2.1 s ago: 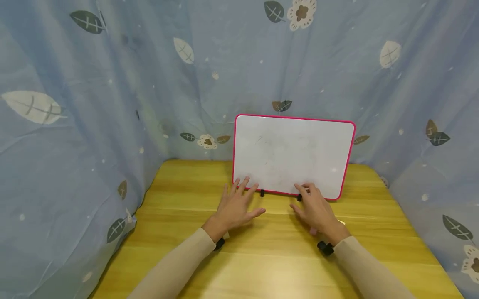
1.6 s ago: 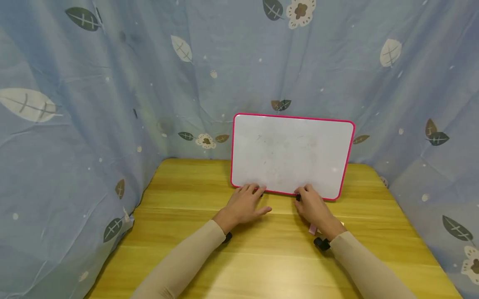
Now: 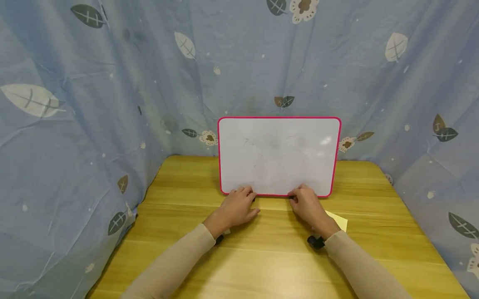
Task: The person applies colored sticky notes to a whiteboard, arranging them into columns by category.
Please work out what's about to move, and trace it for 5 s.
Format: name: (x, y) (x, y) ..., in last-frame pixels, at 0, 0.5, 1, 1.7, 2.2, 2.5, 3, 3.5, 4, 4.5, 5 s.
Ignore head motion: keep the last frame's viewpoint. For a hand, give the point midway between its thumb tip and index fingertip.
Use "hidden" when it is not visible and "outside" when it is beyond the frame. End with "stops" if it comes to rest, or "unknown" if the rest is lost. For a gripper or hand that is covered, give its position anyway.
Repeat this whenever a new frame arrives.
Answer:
narrow yellow sticky note pad: hidden hidden hidden (225, 220) (229, 222) (238, 221) (255, 221) stops
left hand: (255, 205) (252, 210) (250, 211) (227, 223) (228, 226) (237, 226) (254, 225) (254, 224) stops
right hand: (288, 199) (286, 203) (286, 204) (282, 205) (269, 209) (262, 214) (255, 223) (252, 227) (253, 227) (254, 223) (255, 221)

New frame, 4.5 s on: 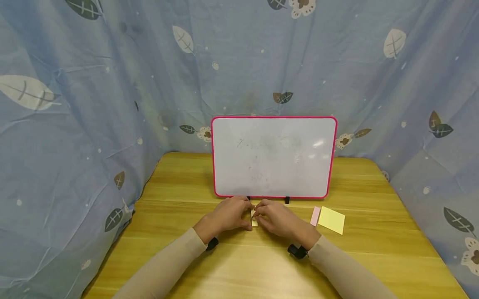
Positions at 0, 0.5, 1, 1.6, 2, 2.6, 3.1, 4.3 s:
narrow yellow sticky note: hidden hidden (256, 210) (257, 204) (257, 202) (261, 180) (260, 169) (254, 147)
left hand: (252, 220) (253, 217) (253, 217) (254, 221) (254, 222) (254, 222) (254, 210) (239, 154)
right hand: (253, 220) (254, 217) (255, 208) (257, 199) (257, 196) (262, 180) (262, 171) (255, 155)

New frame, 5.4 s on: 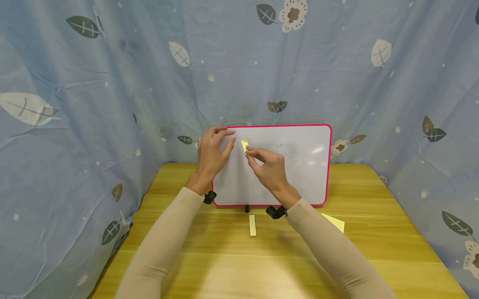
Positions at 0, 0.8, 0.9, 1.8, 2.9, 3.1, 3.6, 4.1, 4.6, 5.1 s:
left hand: (232, 135) (236, 127) (236, 128) (239, 127) (239, 132) (239, 134) (237, 146) (241, 170) (243, 191) (247, 214)
right hand: (245, 153) (240, 146) (239, 145) (237, 147) (239, 155) (239, 156) (241, 161) (246, 175) (249, 188) (254, 198)

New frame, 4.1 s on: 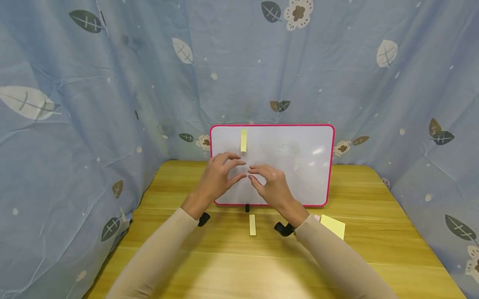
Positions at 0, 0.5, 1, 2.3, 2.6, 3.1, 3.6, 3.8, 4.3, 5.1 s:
left hand: (243, 170) (244, 191) (247, 213) (248, 227) stops
right hand: (247, 174) (250, 187) (255, 198) (251, 228) (250, 231) (248, 232) (251, 229) (252, 227) (250, 226) (253, 220)

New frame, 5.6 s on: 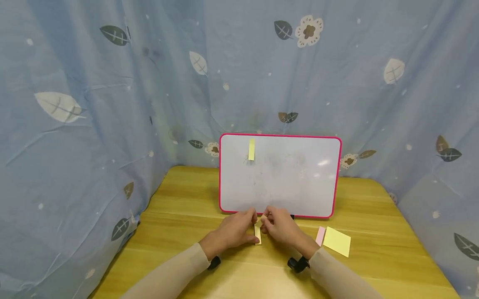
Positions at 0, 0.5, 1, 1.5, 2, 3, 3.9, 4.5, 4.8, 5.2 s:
narrow yellow sticky note: (259, 223) (261, 220) (265, 209) (265, 199) (261, 190) (258, 180) (255, 174) (251, 170) stops
left hand: (255, 232) (256, 241) (256, 241) (256, 241) (257, 237) (242, 177) (237, 153) (238, 148) stops
right hand: (260, 222) (261, 217) (265, 208) (264, 200) (261, 195) (258, 186) (254, 182) (250, 178) stops

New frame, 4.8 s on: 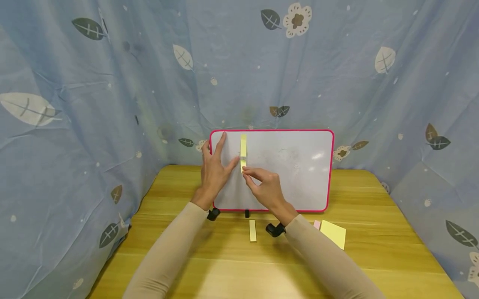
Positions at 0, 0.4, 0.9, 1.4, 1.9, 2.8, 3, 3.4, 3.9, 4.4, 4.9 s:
left hand: (230, 146) (230, 146) (231, 145) (232, 144) (232, 147) (231, 163) (233, 167) (237, 184) (244, 205) (246, 223) (249, 230)
right hand: (242, 174) (241, 174) (241, 175) (240, 176) (240, 177) (250, 185) (252, 187) (252, 194) (253, 204) (253, 212) (253, 221)

